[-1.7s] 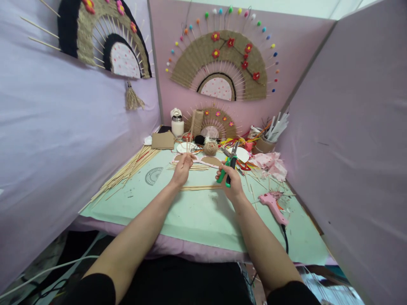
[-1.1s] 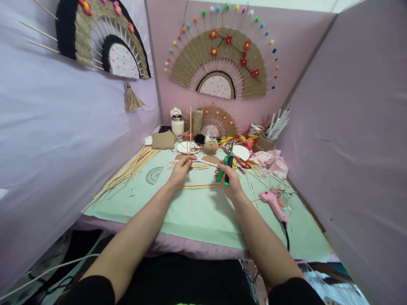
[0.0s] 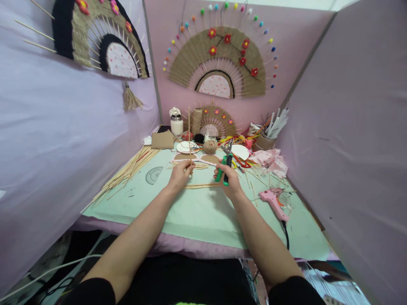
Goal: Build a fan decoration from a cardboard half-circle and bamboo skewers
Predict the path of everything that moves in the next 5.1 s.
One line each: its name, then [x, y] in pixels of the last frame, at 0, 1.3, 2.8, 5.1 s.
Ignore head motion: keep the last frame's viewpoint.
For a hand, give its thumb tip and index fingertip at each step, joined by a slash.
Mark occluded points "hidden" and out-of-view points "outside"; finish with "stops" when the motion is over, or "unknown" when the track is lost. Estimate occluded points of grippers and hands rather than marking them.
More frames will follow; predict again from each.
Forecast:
green and black cutting pliers: [226, 164] [226, 164] [217, 168] [217, 167]
bamboo skewer: [189, 142] [190, 142] [203, 145] [203, 149]
left hand: [194, 166]/[194, 167] [194, 167]/[196, 167] [185, 147]/[185, 149] [186, 152]/[187, 154]
right hand: [218, 165]/[220, 161] [218, 165]/[220, 161] [209, 169]/[209, 167] [210, 170]/[209, 166]

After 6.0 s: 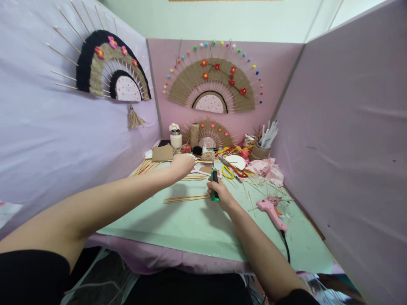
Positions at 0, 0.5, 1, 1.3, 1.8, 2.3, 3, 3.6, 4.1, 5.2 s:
green and black cutting pliers: [214, 179] [224, 176] [223, 176] [223, 176] [230, 173] [233, 172] [234, 173] [230, 173] [228, 173] [226, 173]
bamboo skewer: [202, 162] [203, 164] [193, 180] [192, 181] hidden hidden hidden hidden hidden hidden
bamboo skewer: hidden hidden hidden hidden [203, 195] [202, 196] [198, 173] [193, 151] [184, 154] [189, 155]
left hand: [192, 166]/[190, 167] [192, 165]/[192, 167] [181, 181]/[182, 183] [181, 180]/[183, 182] [193, 190]/[189, 192] [193, 194]/[190, 198] unknown
right hand: [207, 183]/[210, 179] [215, 176]/[220, 176] [215, 176]/[218, 174] [215, 175]/[218, 174] [219, 173]/[225, 171] [224, 171]/[229, 171] [225, 172]/[230, 171] [221, 173]/[226, 172] [220, 173]/[225, 172] [217, 174]/[221, 171]

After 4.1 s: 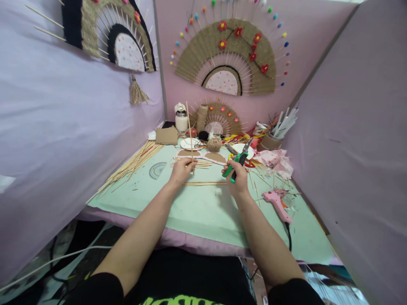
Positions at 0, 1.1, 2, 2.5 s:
green and black cutting pliers: [238, 161] [236, 161] [222, 166] [219, 166]
bamboo skewer: [190, 137] [196, 139] [209, 126] [203, 140]
left hand: [196, 163]/[198, 162] [197, 165]/[199, 166] [192, 151]/[194, 153] [184, 144]/[186, 146]
right hand: [230, 161]/[235, 160] [227, 162]/[231, 158] [214, 168]/[216, 162] [211, 170]/[211, 166]

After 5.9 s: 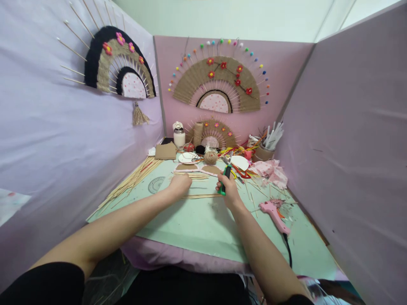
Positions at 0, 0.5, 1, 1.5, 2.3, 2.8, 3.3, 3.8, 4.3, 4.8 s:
bamboo skewer: [202, 195] [202, 195] [204, 195] [197, 177] [187, 162] [190, 152] stops
left hand: [185, 181]/[186, 183] [183, 185]/[186, 187] [190, 191]/[190, 194] [183, 178]/[184, 179] [193, 170]/[194, 170] [198, 177]/[197, 177] [194, 178]/[196, 177] [193, 177]/[197, 175] [194, 178]/[195, 178] [194, 177]/[196, 174]

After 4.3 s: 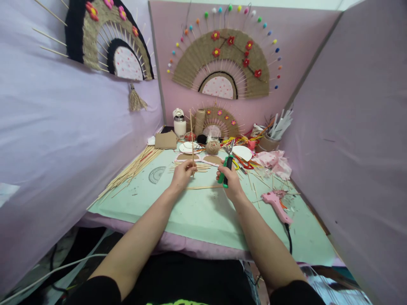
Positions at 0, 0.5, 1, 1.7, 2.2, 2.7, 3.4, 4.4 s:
bamboo skewer: [192, 141] [193, 142] [191, 141] [191, 141] [191, 141] [190, 141] [201, 132] [208, 146]
left hand: [196, 168]/[196, 167] [196, 167]/[197, 164] [196, 167]/[195, 163] [195, 166]/[194, 164] [194, 166]/[194, 164] [194, 166]/[194, 165] [192, 158]/[194, 159] [192, 147]/[196, 147]

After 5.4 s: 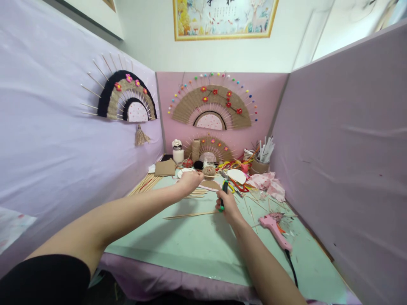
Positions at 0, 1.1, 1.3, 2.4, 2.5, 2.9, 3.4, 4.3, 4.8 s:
bamboo skewer: [207, 176] [197, 194] hidden hidden hidden hidden hidden hidden hidden
bamboo skewer: [191, 215] [191, 215] [191, 215] [175, 158] [177, 164] [180, 173] [184, 171] [189, 169] [190, 171]
left hand: [195, 178]/[198, 175] [189, 201]/[191, 202] [189, 200]/[191, 204] [180, 173]/[183, 176] [184, 176]/[190, 181] [193, 187]/[192, 186] [193, 190]/[194, 187] stops
right hand: [216, 190]/[221, 191] [215, 189]/[219, 188] [218, 188]/[222, 186] [223, 186]/[227, 186] [221, 186]/[225, 186] [218, 188]/[222, 187] stops

